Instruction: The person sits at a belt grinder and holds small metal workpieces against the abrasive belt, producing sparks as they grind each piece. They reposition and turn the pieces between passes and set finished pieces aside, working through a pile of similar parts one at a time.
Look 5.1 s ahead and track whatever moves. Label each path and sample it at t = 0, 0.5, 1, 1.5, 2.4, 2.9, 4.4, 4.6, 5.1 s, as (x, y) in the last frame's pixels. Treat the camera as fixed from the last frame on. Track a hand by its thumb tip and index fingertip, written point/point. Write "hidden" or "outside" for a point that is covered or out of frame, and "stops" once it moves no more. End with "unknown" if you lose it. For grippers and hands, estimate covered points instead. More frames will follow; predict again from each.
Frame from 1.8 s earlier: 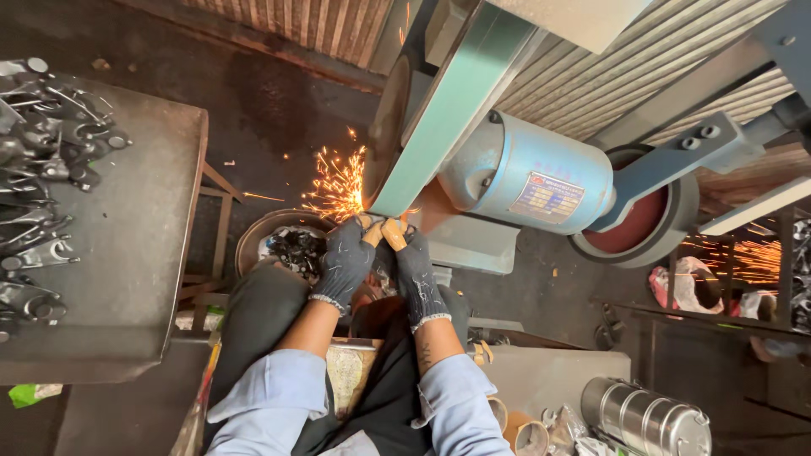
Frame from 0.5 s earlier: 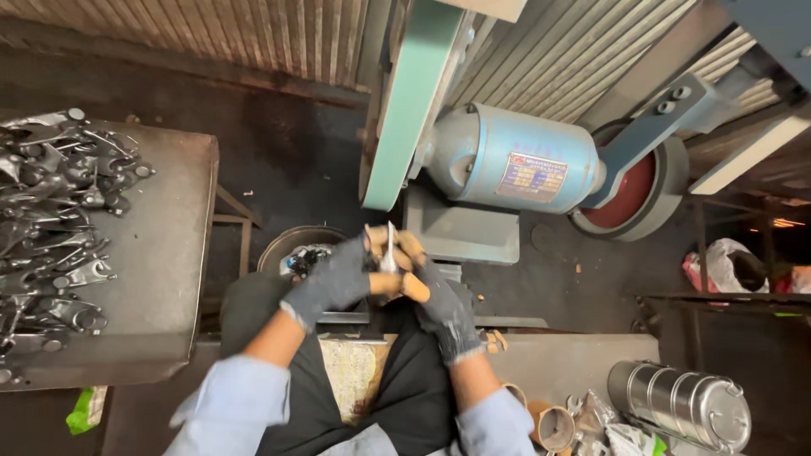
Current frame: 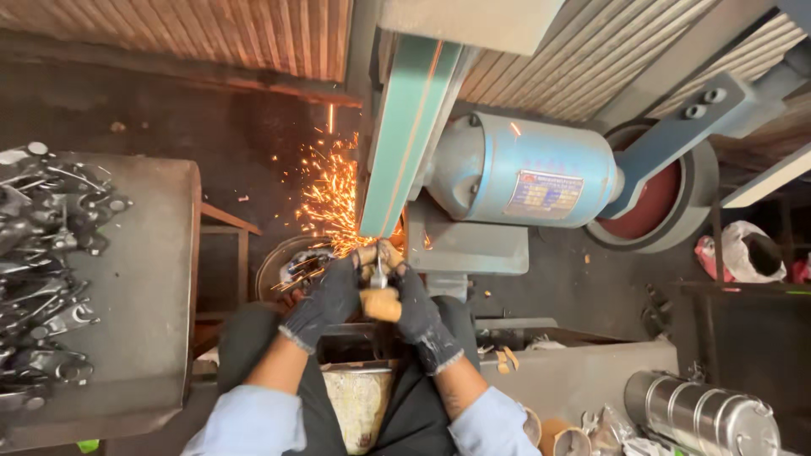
forked metal workpiece: (379, 263) (376, 285) (388, 268) (382, 269) (368, 259) (395, 243) hidden hidden hidden
forked metal workpiece: (68, 320) (68, 320) (68, 320) (68, 320) (68, 320) (68, 320) (365, 262) (365, 237) (374, 238)
left hand: (386, 290)/(391, 266) (379, 317)/(377, 274) (392, 297)/(402, 280) (378, 269)/(387, 272) (355, 257)/(352, 247) (410, 254)/(408, 260) (362, 290)/(360, 292) (371, 264)/(361, 249) (370, 242)/(376, 245)
right hand: (384, 266)/(367, 262) (376, 310)/(380, 280) (379, 283)/(371, 271) (369, 271)/(372, 255) (373, 248)/(365, 253) (419, 230)/(408, 227) (385, 264)/(361, 274) (373, 230)/(352, 233) (382, 240)/(373, 241)

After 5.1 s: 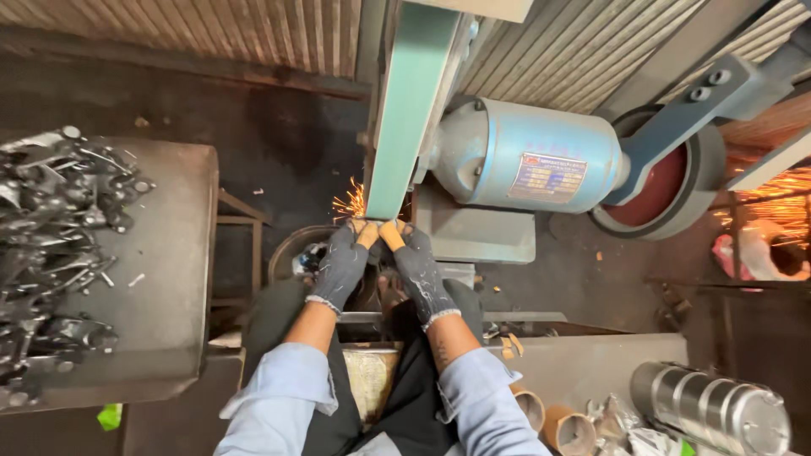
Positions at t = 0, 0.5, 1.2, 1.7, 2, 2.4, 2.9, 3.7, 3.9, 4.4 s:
forked metal workpiece: (378, 224) (394, 230) (386, 226) (406, 241) (387, 240) (382, 227) (378, 232) (381, 224) (386, 223) (398, 225)
left hand: (374, 227)/(379, 230) (392, 231)/(390, 226) (379, 234)/(379, 223) (405, 256)/(396, 238) (387, 257)/(392, 246) (377, 240)/(379, 233) (385, 245)/(384, 230) (376, 227)/(378, 223) (382, 230)/(382, 224) (400, 227)/(396, 225)
right hand: (384, 225)/(376, 226) (403, 230)/(397, 234) (394, 228)/(390, 236) (419, 252)/(424, 230) (394, 247)/(387, 233) (388, 234)/(390, 232) (390, 238)/(374, 232) (384, 228)/(379, 232) (393, 229)/(386, 228) (412, 232)/(404, 228)

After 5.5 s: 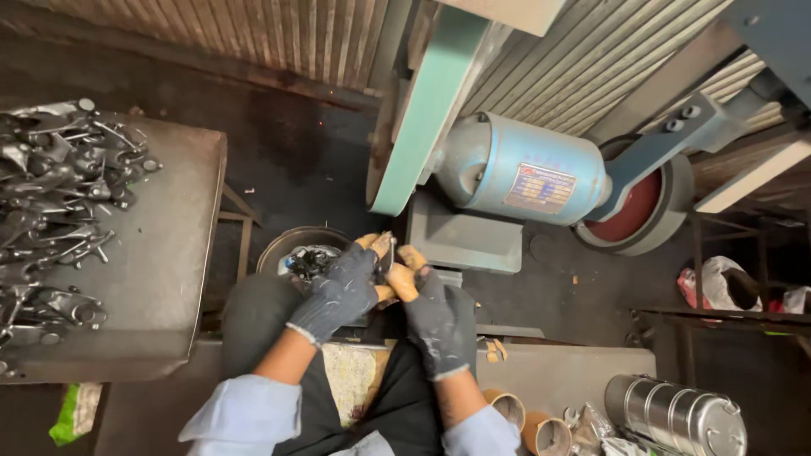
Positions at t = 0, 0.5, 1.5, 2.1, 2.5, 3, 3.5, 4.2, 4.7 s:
forked metal workpiece: (387, 257) (380, 233) (386, 279) (381, 240) (388, 256) (367, 237) (406, 232) (340, 297) (361, 297)
left hand: (388, 288)/(388, 239) (383, 241)/(389, 243) (396, 307)/(388, 252) (380, 242)/(387, 249) (382, 249)/(393, 245) (361, 229)/(359, 226) (407, 246)/(394, 237) (123, 293)/(127, 283) (198, 264)/(184, 246)
right hand: (395, 268)/(394, 252) (377, 241)/(375, 248) (403, 307)/(393, 280) (382, 249)/(377, 242) (398, 247)/(381, 244) (375, 230)/(369, 233) (420, 231)/(412, 226) (354, 291)/(363, 274) (325, 324)/(334, 303)

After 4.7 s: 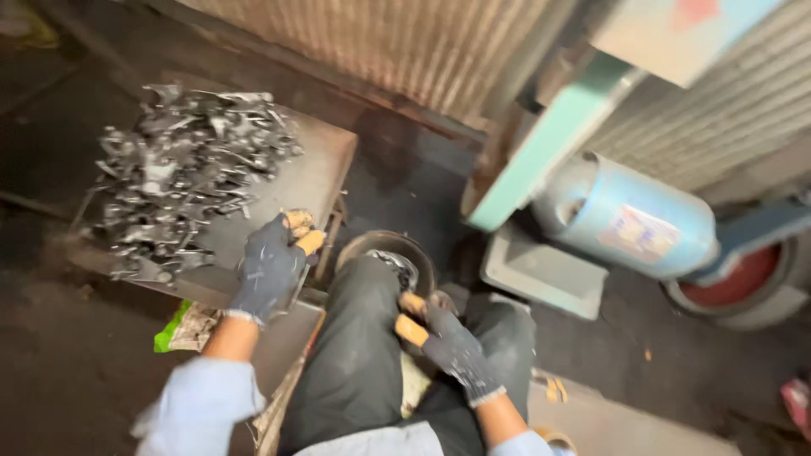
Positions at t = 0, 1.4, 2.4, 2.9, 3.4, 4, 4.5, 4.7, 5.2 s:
forked metal workpiece: (291, 224) (468, 244) (488, 252) (501, 252) (473, 248) (462, 248) (480, 251) (475, 246) (471, 244)
left hand: (317, 239)/(309, 223) (460, 242)/(462, 243) (475, 258)/(471, 260) (495, 260)/(498, 263) (462, 264)/(462, 257) (452, 265)/(445, 257) (463, 262)/(471, 262) (462, 255)/(473, 250) (456, 249)/(461, 240)
right hand: (402, 320)/(413, 304) (468, 243)/(463, 246) (492, 255)/(483, 254) (512, 264)/(505, 258) (474, 257)/(467, 246) (474, 247)/(463, 240) (470, 254)/(471, 247) (467, 245)/(463, 247) (475, 248)/(468, 248)

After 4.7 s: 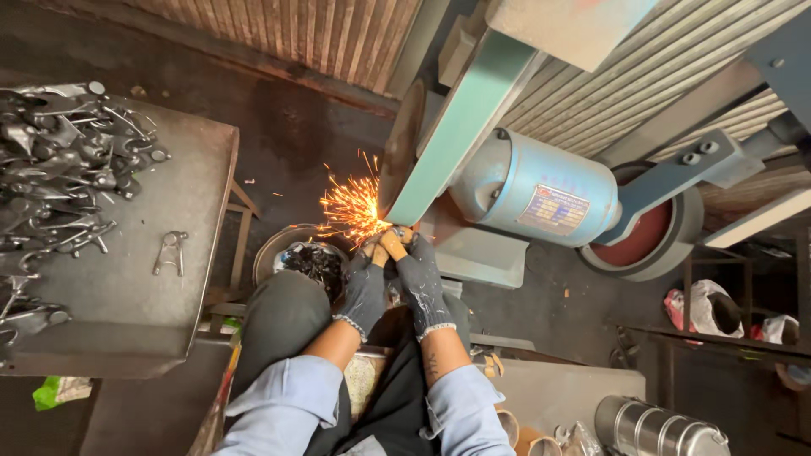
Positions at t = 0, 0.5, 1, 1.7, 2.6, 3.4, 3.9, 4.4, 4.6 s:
forked metal workpiece: (395, 234) (391, 232) (403, 235) (410, 237) (393, 245) (391, 269) (395, 264) (385, 241) (389, 266)
left hand: (383, 246)/(393, 238) (376, 239)/(380, 229) (392, 242)/(389, 238) (404, 243)/(400, 239) (402, 269)/(409, 250) (373, 297)/(372, 264) (395, 300)/(405, 283) (382, 242)/(385, 248) (394, 292)/(405, 254)
right hand: (387, 235)/(382, 238) (396, 236)/(388, 237) (408, 241)/(403, 237) (416, 246)/(408, 243) (390, 260)/(387, 240) (384, 296)/(388, 261) (395, 293)/(385, 276) (377, 250)/(375, 245) (400, 245)/(379, 246)

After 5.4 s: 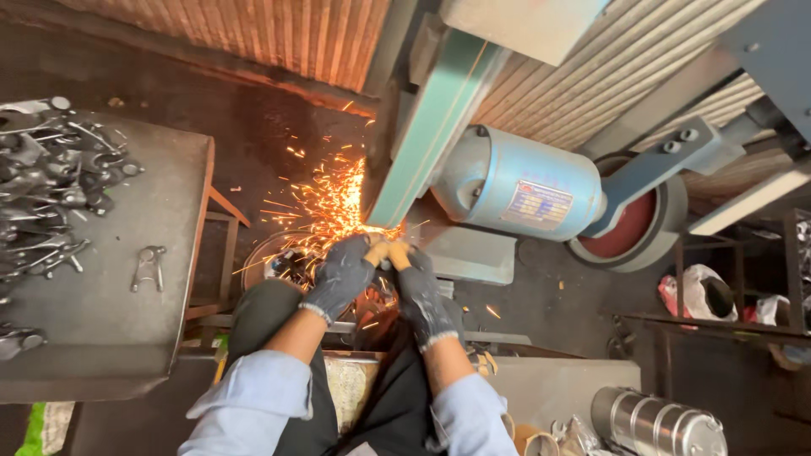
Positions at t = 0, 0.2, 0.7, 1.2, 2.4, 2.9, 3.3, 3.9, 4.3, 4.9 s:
forked metal workpiece: (384, 237) (396, 241) (351, 300) hidden hidden hidden hidden hidden hidden hidden
forked metal workpiece: (148, 266) (148, 266) (123, 227) (345, 310) (377, 265) (369, 231) (376, 236) (391, 236) (396, 239) (397, 261)
left hand: (385, 245)/(385, 244) (395, 266)/(398, 262) (181, 240)/(154, 231) (344, 303)/(333, 275) (357, 251)/(387, 269) (364, 235)/(367, 238) (370, 235)/(370, 234) (385, 241)/(382, 239) (387, 242)/(388, 243) (400, 279)/(400, 260)
right hand: (395, 249)/(387, 249) (410, 241)/(401, 238) (371, 283)/(377, 275) (374, 286)/(359, 272) (389, 275)/(382, 265) (376, 233)/(367, 236) (384, 239)/(375, 243) (400, 245)/(393, 243) (401, 251)/(391, 242) (412, 263)/(415, 249)

